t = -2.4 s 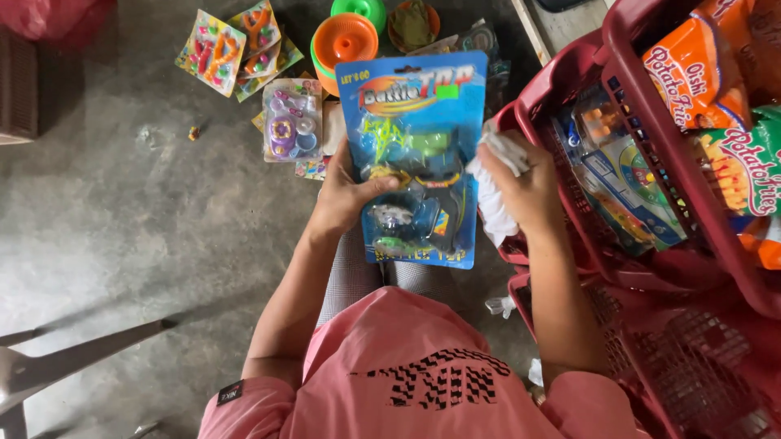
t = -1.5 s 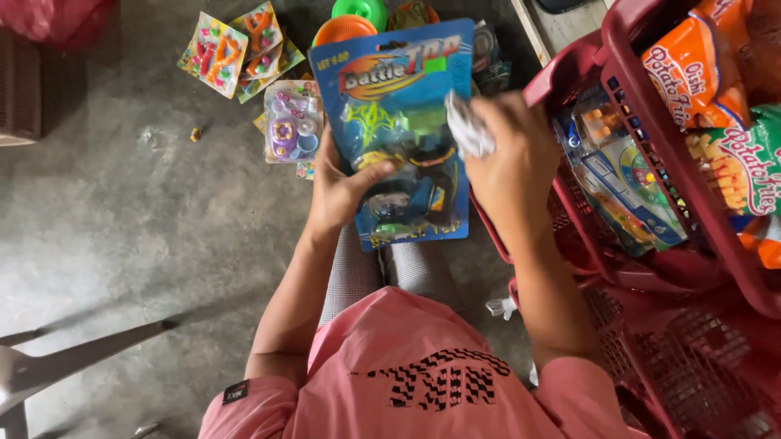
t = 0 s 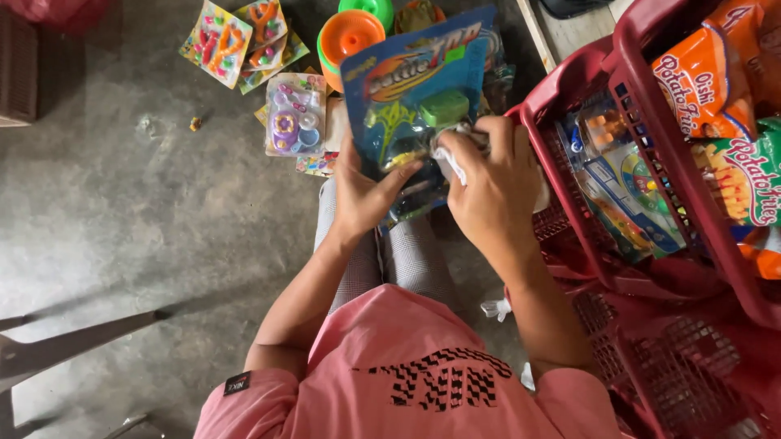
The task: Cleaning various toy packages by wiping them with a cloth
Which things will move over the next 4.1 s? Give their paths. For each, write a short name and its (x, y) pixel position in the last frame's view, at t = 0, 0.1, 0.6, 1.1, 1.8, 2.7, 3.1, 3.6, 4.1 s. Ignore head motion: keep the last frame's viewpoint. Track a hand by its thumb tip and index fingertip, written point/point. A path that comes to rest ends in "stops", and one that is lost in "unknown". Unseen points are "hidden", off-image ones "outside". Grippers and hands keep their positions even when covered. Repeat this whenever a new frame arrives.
blue Battle Top toy package: (419, 122) (411, 117) (418, 131) (397, 150) (403, 141) (382, 169) (398, 161) (378, 144) (375, 141)
white cloth: (454, 152) (455, 157) (452, 169) (425, 183) (395, 201) (428, 185) (414, 167) (416, 186) (424, 169)
left hand: (430, 165)/(388, 117) (426, 162)/(384, 115) (426, 179)/(386, 137) (410, 189)/(370, 148) (403, 199)/(384, 148) (399, 193)/(367, 149) (348, 151)/(361, 166) (329, 140)/(355, 160) (330, 155)/(351, 176)
right hand: (451, 153)/(441, 140) (456, 158)/(446, 143) (448, 165)/(438, 152) (413, 174)/(402, 171) (404, 199)/(388, 190) (425, 174)/(404, 148) (397, 185)/(386, 158) (408, 179)/(399, 170) (408, 171)/(420, 157)

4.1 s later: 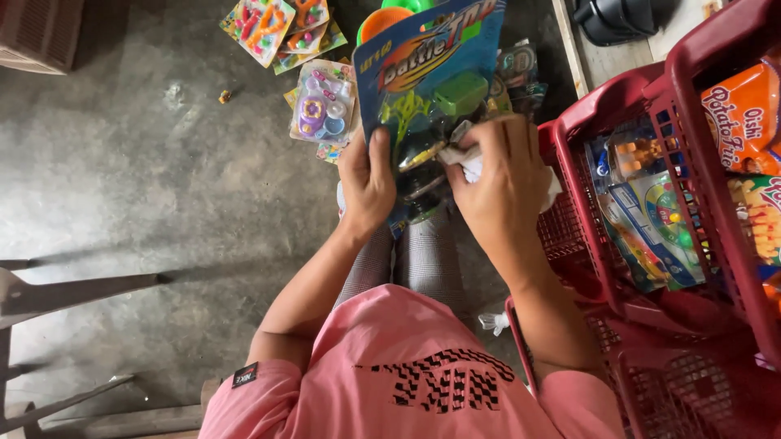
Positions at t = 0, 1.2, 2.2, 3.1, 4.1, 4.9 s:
blue Battle Top toy package: (427, 122) (393, 105) (407, 112) (384, 100) (394, 108) (376, 104)
white cloth: (469, 159) (461, 160) (467, 148) (499, 178) (456, 197) (452, 206)
left hand: (381, 129)/(396, 154) (341, 114)/(352, 96) (361, 137)/(383, 151) (318, 109)/(337, 101) (340, 129)/(361, 132) (314, 102)/(309, 97)
right hand: (450, 158)/(468, 145) (446, 163)/(450, 148) (436, 160)/(475, 112) (481, 156)/(508, 131) (449, 200)/(440, 158) (448, 205)/(443, 166)

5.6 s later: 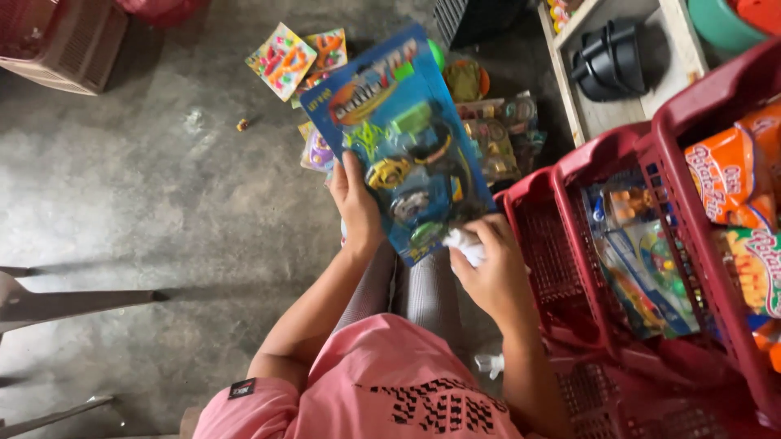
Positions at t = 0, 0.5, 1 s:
blue Battle Top toy package: (404, 152) (415, 201) (427, 216)
white cloth: (465, 245) (441, 265) (446, 269)
left hand: (349, 158)/(361, 149) (377, 179)/(386, 173) (390, 186)/(400, 180)
right hand: (452, 248)/(461, 230) (434, 280)/(433, 253) (435, 281)/(442, 268)

